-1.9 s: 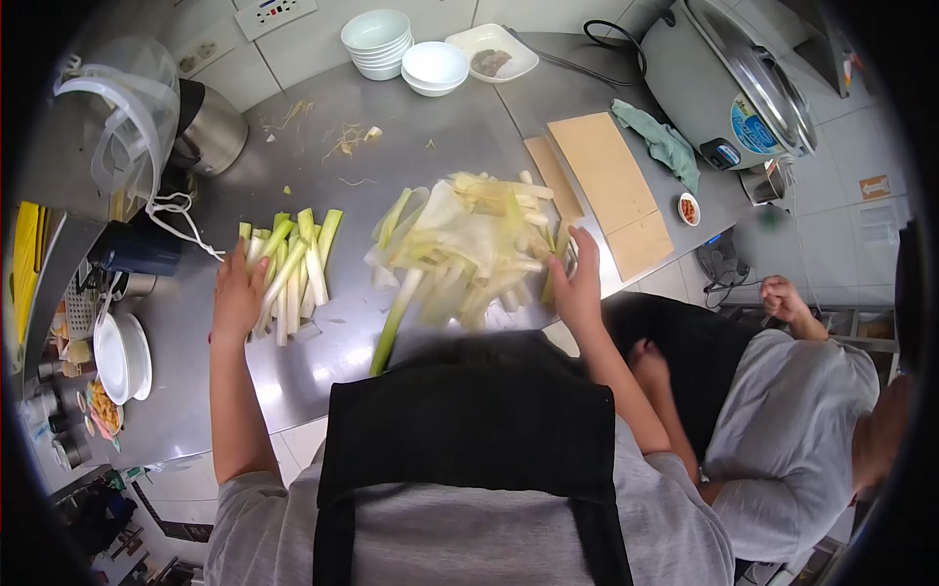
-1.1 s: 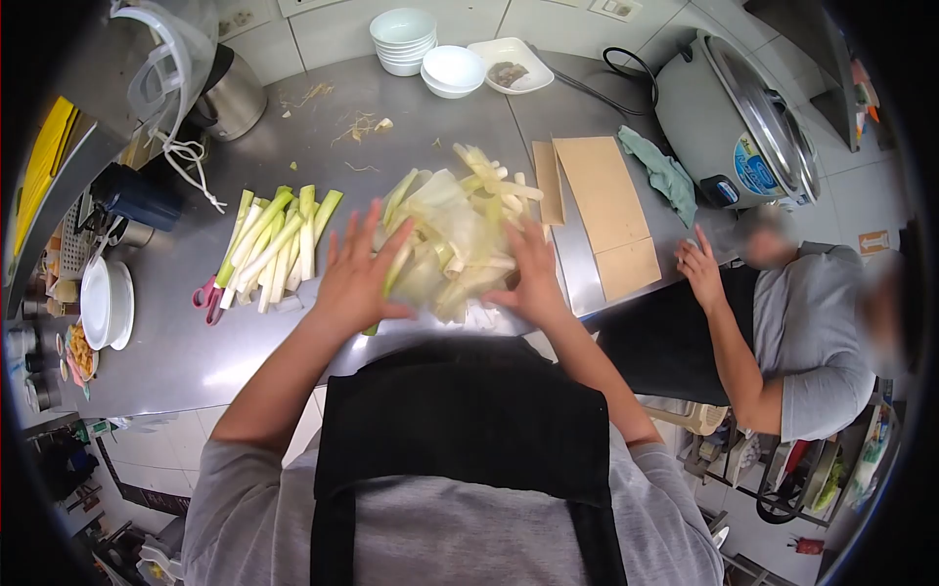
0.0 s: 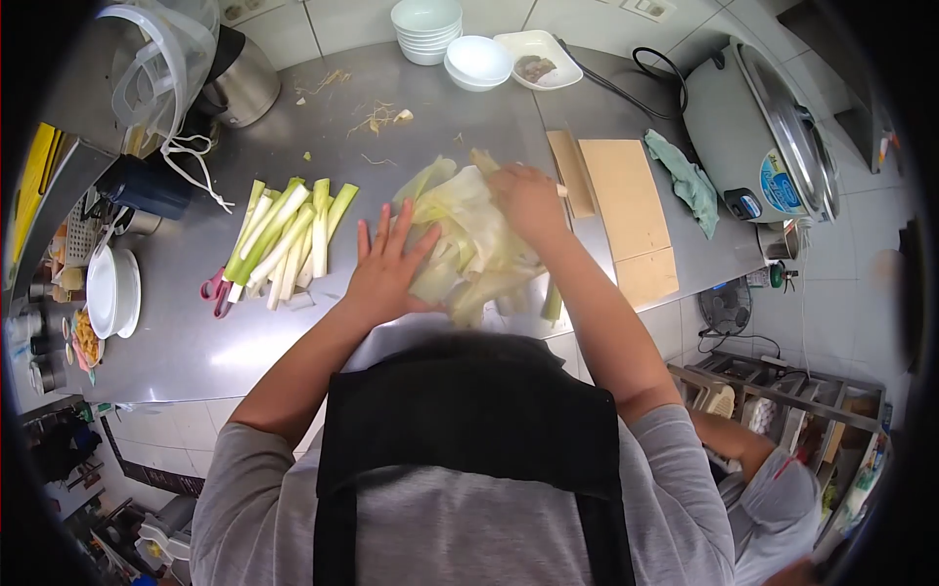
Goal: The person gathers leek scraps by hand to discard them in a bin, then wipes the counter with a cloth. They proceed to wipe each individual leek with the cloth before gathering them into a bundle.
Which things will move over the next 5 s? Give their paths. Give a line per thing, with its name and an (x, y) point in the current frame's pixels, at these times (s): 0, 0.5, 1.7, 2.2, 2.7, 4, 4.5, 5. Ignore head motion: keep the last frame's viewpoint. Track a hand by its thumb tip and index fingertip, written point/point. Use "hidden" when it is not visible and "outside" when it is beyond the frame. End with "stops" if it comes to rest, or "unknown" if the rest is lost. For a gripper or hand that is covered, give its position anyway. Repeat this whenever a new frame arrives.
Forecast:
pile of leek scraps: (472, 239) (473, 236) (448, 253) (448, 253) (448, 253) (448, 253) (481, 247) (481, 236)
pale leek stalk: hidden hidden (469, 187) (506, 189) (531, 201) (257, 219) stops
left hand: (433, 303)/(438, 226) (411, 290)/(423, 247) (430, 195)/(434, 187) (438, 208)/(440, 204) (439, 224)/(442, 221) (322, 244)/(295, 190) (477, 240)/(486, 177) (445, 332)/(470, 245)
right hand: (501, 195)/(493, 178) (510, 196)/(504, 172) (485, 209)/(492, 179) (537, 154)/(528, 137) (645, 174)/(620, 170) (522, 328)/(562, 243) (499, 313)/(542, 229) (520, 283)/(512, 193)

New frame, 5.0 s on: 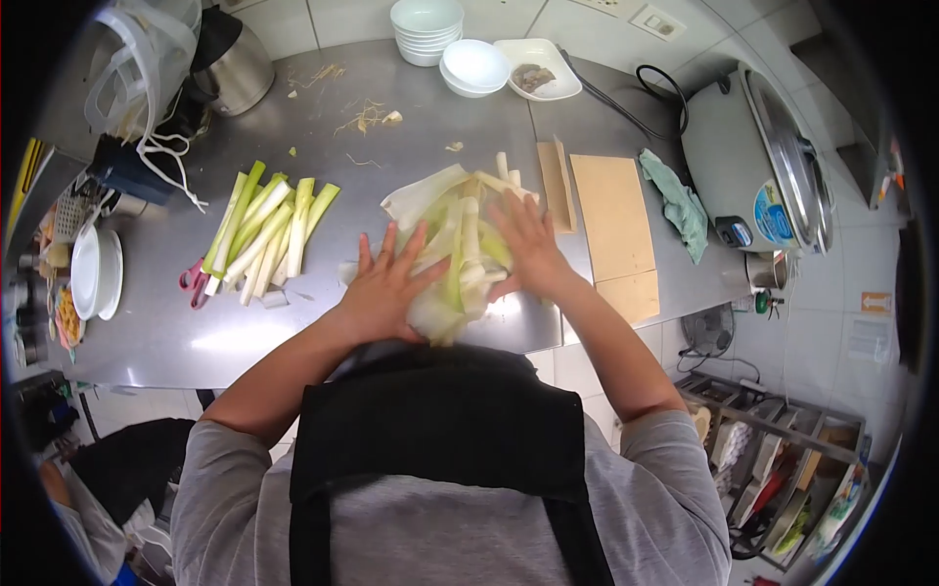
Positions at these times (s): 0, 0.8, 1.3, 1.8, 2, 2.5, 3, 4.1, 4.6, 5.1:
pile of leek scraps: (458, 249) (465, 235) (452, 280) (282, 472) (323, 406) (396, 250) (405, 249) outside hidden hidden
left hand: (415, 342)/(446, 257) (496, 269)/(450, 205) (496, 274)/(464, 246) (330, 493)/(276, 438) (367, 410)/(324, 377) (426, 252)/(356, 247) (460, 251)/(415, 234) outside unknown
right hand: (495, 297)/(494, 206) (453, 274)/(441, 226) (453, 323)/(438, 267) (301, 464)/(279, 421) (342, 409)/(325, 365) (457, 224)/(427, 164) (422, 246)/(406, 228) outside unknown

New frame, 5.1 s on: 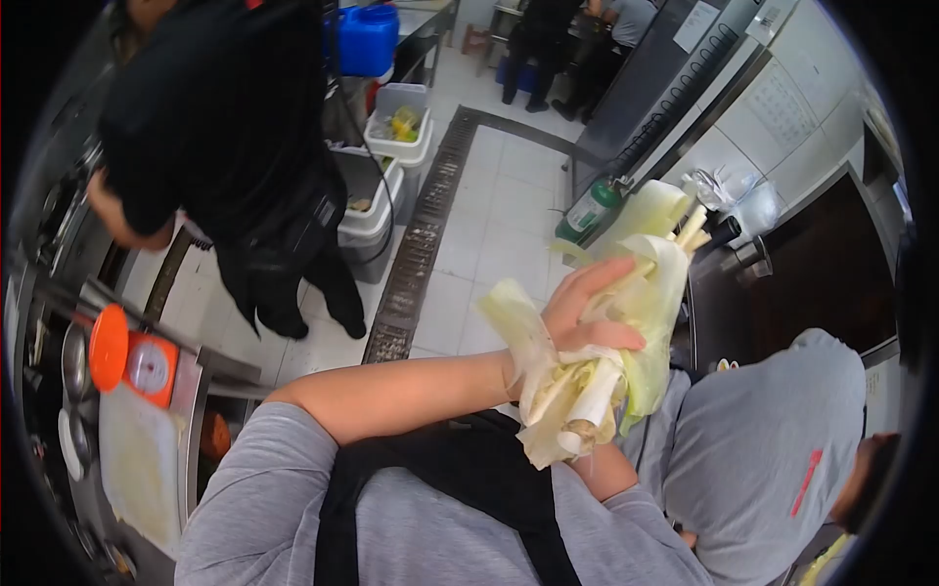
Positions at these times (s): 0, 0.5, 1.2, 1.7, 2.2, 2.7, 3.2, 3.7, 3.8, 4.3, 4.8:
pile of leek scraps: (605, 325) (618, 148) (463, 82) (362, 161) (355, 152) (362, 157) stops
left hand: (619, 364)/(638, 329) (632, 140)/(634, 118) (483, 63)/(471, 55) (364, 140)/(360, 152) (367, 139)/(360, 154) (517, 213)/(513, 227) (558, 279)/(554, 293) (605, 288)/(605, 296) (611, 279)/(611, 284) (578, 255)/(577, 266) (561, 262)/(561, 273)
right hand: (582, 311)/(626, 305) (590, 156)/(603, 147) (462, 80)/(457, 80) (365, 124)/(363, 139) (364, 134)/(355, 135) (381, 159)/(378, 163) (428, 150)/(418, 148) (431, 194)/(414, 198) (427, 203)/(411, 207) (410, 203)/(397, 209) (405, 187)/(394, 196)

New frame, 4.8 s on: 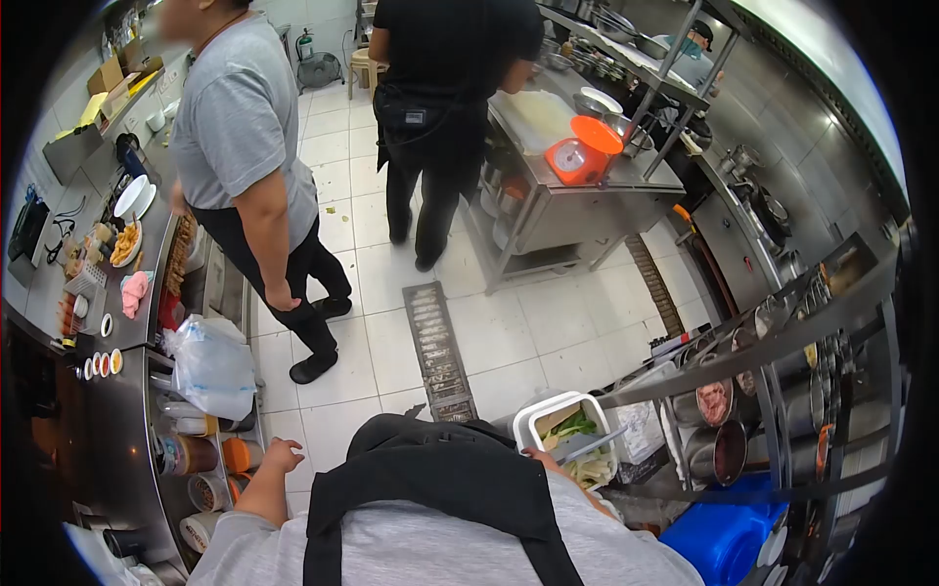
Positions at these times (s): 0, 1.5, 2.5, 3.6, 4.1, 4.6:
green cloth: hidden (227, 71) (227, 71) (222, 73) (241, 69) (198, 108)
narrow brown cardboard strip: hidden (207, 91) (207, 91) (207, 90) (210, 68) (238, 43)
left hand: (302, 459)/(299, 449) (318, 251)/(311, 258) (237, 123)/(236, 125) (208, 80)/(206, 82) (206, 62)/(203, 62) (232, 36)/(231, 35)
right hand: (518, 465)/(522, 452) (423, 143)/(423, 142) (328, 103)/(329, 103) (225, 62)/(220, 60) (236, 64)/(230, 61) (197, 98)/(191, 98)

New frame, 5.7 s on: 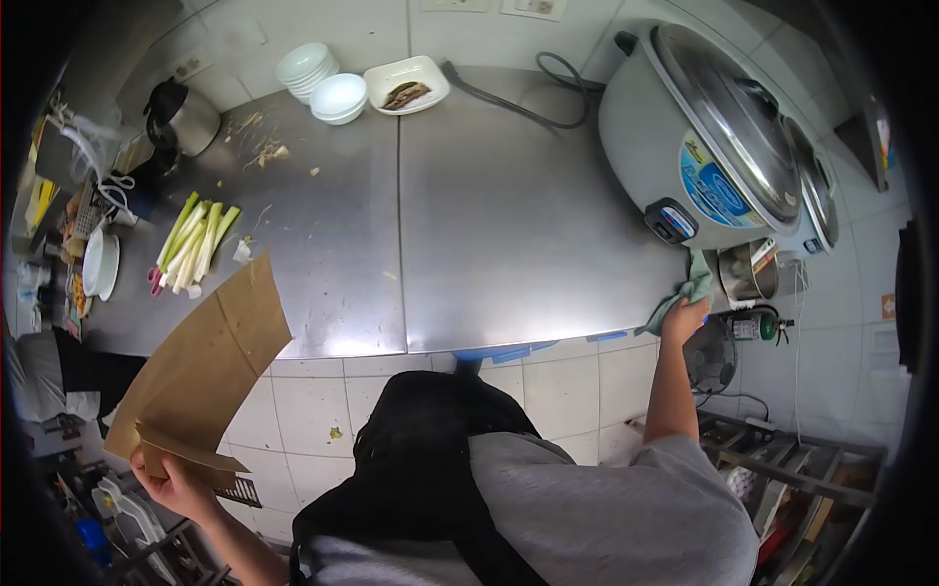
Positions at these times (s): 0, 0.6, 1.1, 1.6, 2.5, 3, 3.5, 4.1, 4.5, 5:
green cloth: (685, 293) (334, 283) (409, 282) (292, 346) (358, 176) (417, 287) (451, 293) stops
large brown cardboard sheet: (202, 363) (180, 465) (176, 496) (186, 518) (189, 482) (314, 274) (478, 209) stops
narrow brown cardboard strip: (188, 451) (194, 543) (203, 564) (212, 571) (212, 546) (225, 360) (419, 238) (454, 231) stops
black power cord: (558, 117) (558, 117) (558, 117) (558, 117) (558, 117) (558, 117) (545, 112) (733, 210) (750, 198) (743, 175)
left hand: (162, 449)/(151, 446) (176, 548)/(167, 548) (184, 568)/(178, 567) (196, 578)/(190, 578) (191, 549)/(188, 554) (187, 338)/(173, 337) (410, 222)/(398, 206) (357, 257)/(338, 232) (332, 259)/(316, 242) (311, 265)/(300, 249)
right hand: (685, 292)/(707, 295) (303, 272)/(317, 229) (421, 244)/(415, 235) (255, 368)/(254, 308) (323, 157)/(352, 124) (399, 283)/(380, 246) (537, 122)/(541, 115) (755, 209)/(764, 188) (778, 173)/(777, 161) (772, 119)/(764, 122)

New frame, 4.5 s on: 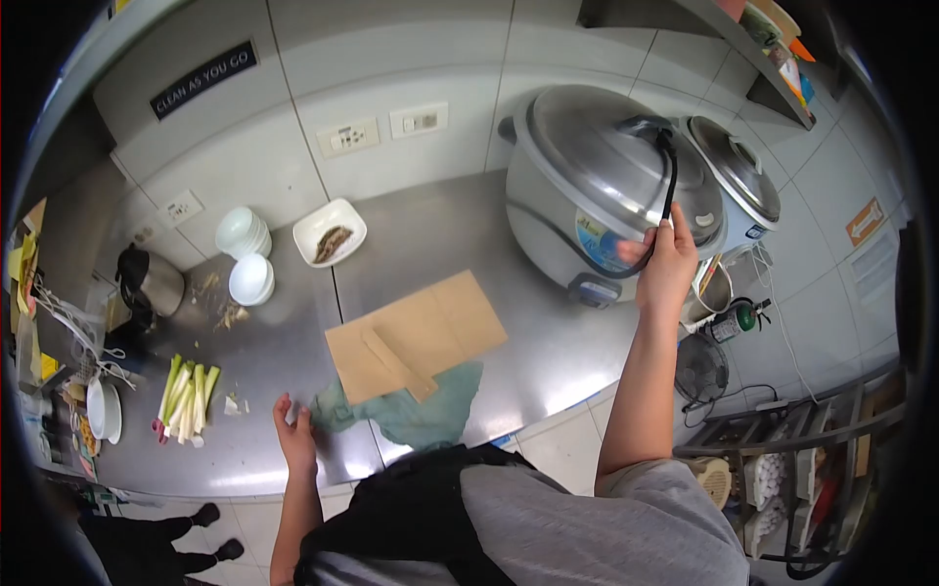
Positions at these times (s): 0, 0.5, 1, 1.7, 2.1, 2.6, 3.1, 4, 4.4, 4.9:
green cloth: (418, 412) (418, 412) (418, 412) (418, 412) (418, 412) (418, 412) (383, 266) (308, 284) (329, 513) (251, 169)
large brown cardboard sheet: (417, 337) (417, 337) (417, 337) (417, 337) (411, 338) (471, 306) (381, 325) stops
narrow brown cardboard strip: (398, 365) (398, 365) (398, 365) (408, 358) (476, 308) (571, 340) (571, 340) (571, 340) (571, 340) hidden
black power cord: (653, 249) (637, 230) (641, 219) (574, 232) stops
white square dish with fish: (330, 234) (330, 234) (330, 234) (330, 233) (313, 258) (257, 401) (237, 439) (237, 493) (239, 510) (251, 533)
left hand: (304, 409)/(288, 396) (289, 415)/(277, 402) (298, 426)/(293, 414) (316, 255)/(313, 261) (296, 285)/(300, 279) (246, 438)/(244, 425) (235, 478)/(231, 467) (248, 533)/(240, 523) (256, 551)/(248, 541) (267, 570)/(259, 561)
right hand: (665, 222)/(667, 204) (648, 166)/(644, 170) (645, 151)/(653, 131) (407, 366)/(400, 339) (449, 328)/(447, 284) (496, 318)/(493, 292) (374, 230)/(380, 207) (300, 292)/(284, 284) (311, 518)/(294, 522) (251, 166)/(237, 147)

